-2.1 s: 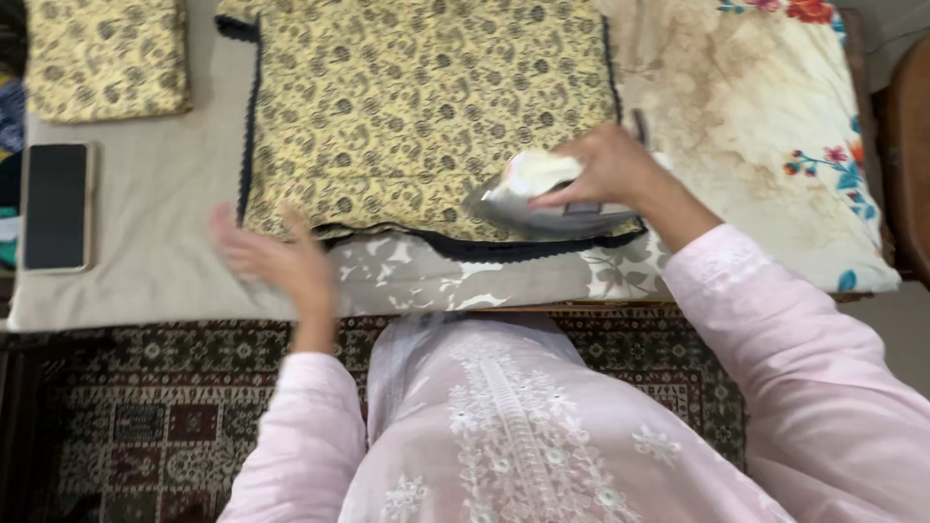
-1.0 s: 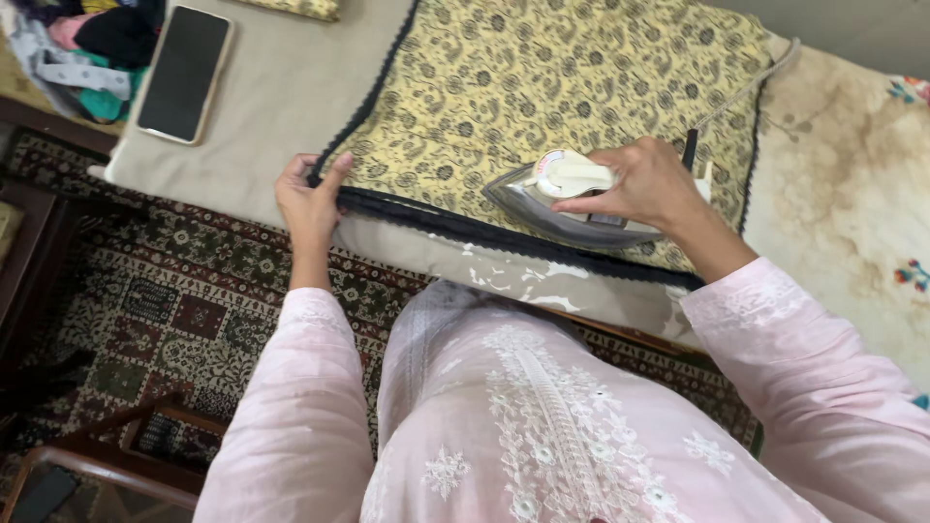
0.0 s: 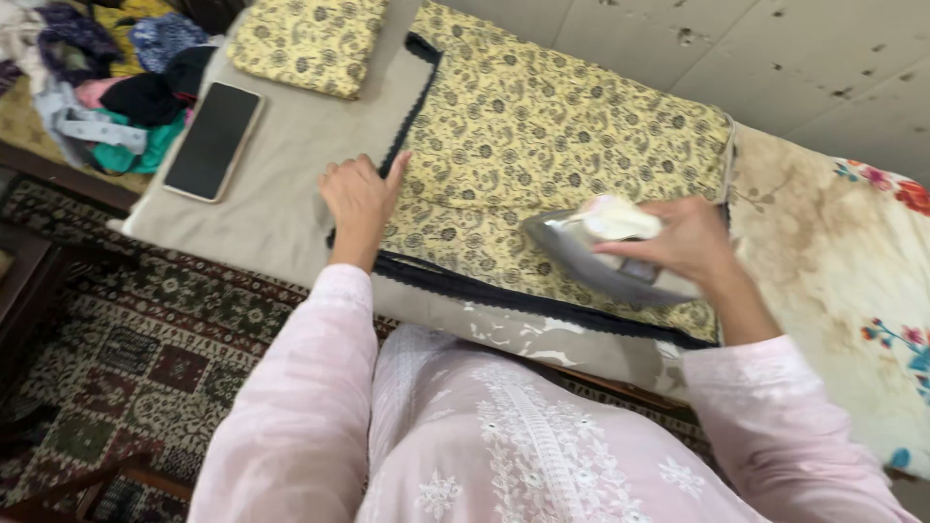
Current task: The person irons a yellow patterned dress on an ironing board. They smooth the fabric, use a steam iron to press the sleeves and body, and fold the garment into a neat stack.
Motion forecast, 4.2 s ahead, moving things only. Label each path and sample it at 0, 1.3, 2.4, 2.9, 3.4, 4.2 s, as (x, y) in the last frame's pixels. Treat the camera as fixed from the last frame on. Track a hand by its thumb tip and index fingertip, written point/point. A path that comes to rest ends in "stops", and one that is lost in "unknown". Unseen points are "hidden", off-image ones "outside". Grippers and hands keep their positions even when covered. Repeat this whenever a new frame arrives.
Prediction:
white and grey steam iron: (616, 253) (481, 185) outside outside stops
yellow patterned dress with black trim: (545, 167) (545, 167) (545, 167) (545, 167) (609, 163) outside
left hand: (406, 156)/(370, 173) (383, 125)/(373, 131) (510, 212)/(491, 214) (447, 182)/(389, 151) (748, 63)/(804, 36) outside
right hand: (603, 253)/(624, 224) (443, 196)/(473, 166) (893, 137)/(907, 147) (896, 332)/outside (716, 144)/(727, 129) outside

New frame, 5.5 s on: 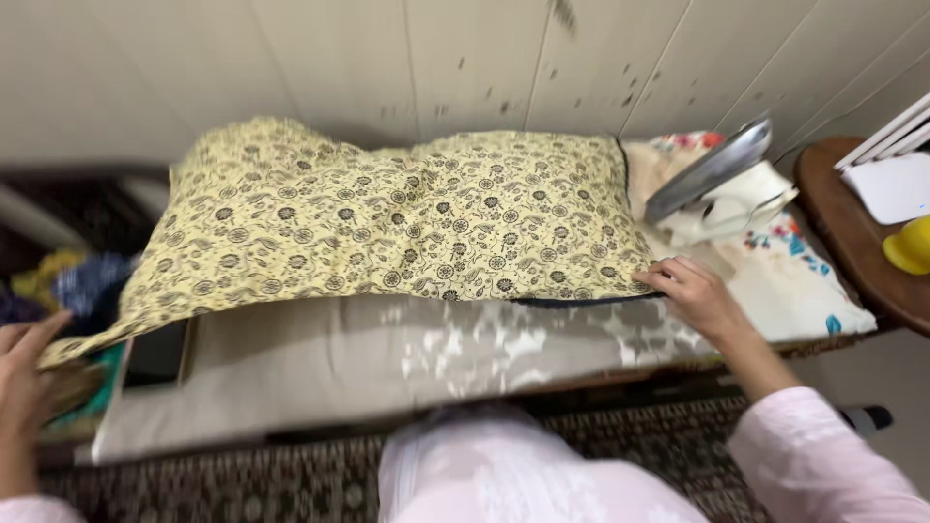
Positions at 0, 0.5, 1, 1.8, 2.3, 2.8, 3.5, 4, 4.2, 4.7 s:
yellow patterned dress with black trim: (407, 225) (384, 264) (419, 260) (404, 250) (419, 268) (387, 274) (386, 265) (400, 249) (386, 255) (387, 256)
left hand: (86, 347)/(81, 295) (57, 471)/(88, 432) unknown
right hand: (662, 282)/(638, 274) (672, 313)/(655, 311) (692, 272)/(690, 259) (301, 284)/(317, 256) (441, 230)/(436, 209) (644, 271)/(670, 280) (471, 295)/(479, 282) (377, 295)/(405, 290) (367, 250)/(377, 248) (435, 311)/(422, 309)

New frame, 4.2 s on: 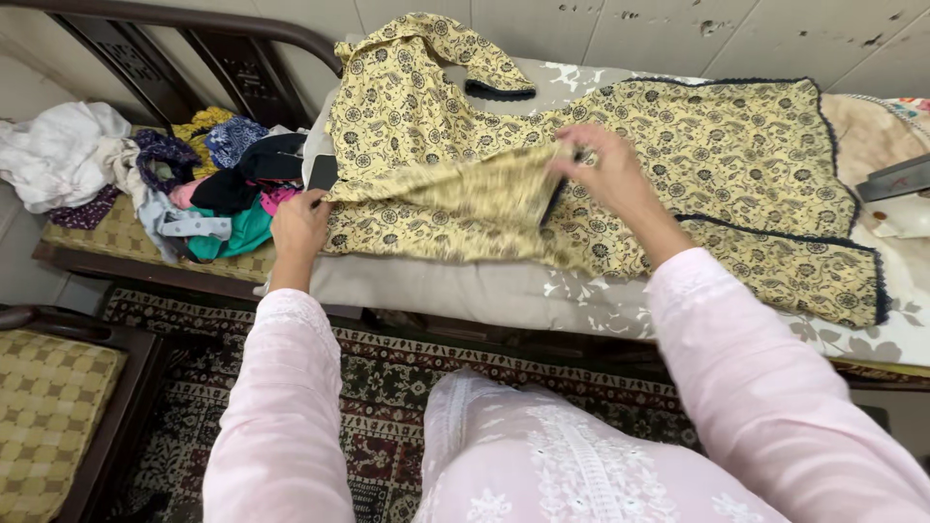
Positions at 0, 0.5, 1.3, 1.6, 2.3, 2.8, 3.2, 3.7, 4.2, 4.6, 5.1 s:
yellow patterned dress with black trim: (559, 182) (567, 183) (556, 200) (556, 177) (538, 206) (560, 194) (531, 222) (552, 228) (526, 230) (537, 224) (527, 218)
left hand: (329, 202)/(324, 194) (343, 233)/(346, 209) (503, 213)/(500, 190) (644, 229)/(626, 209) (599, 138)/(572, 109) (594, 136)/(605, 117) (567, 212)/(583, 197) (500, 143)/(491, 141) (337, 19)/outside (172, 96)/(171, 70) (155, 186)/(93, 157)
right hand: (552, 173)/(564, 173) (608, 261)/(591, 254) (799, 265)/(795, 218) (819, 276)/(820, 248) (760, 111)/(734, 60) (835, 114)/(833, 111) (878, 264)/(835, 229) (546, 204)/(559, 162) (554, 203)/(562, 163) (568, 202)/(557, 188) (551, 213)/(551, 200)

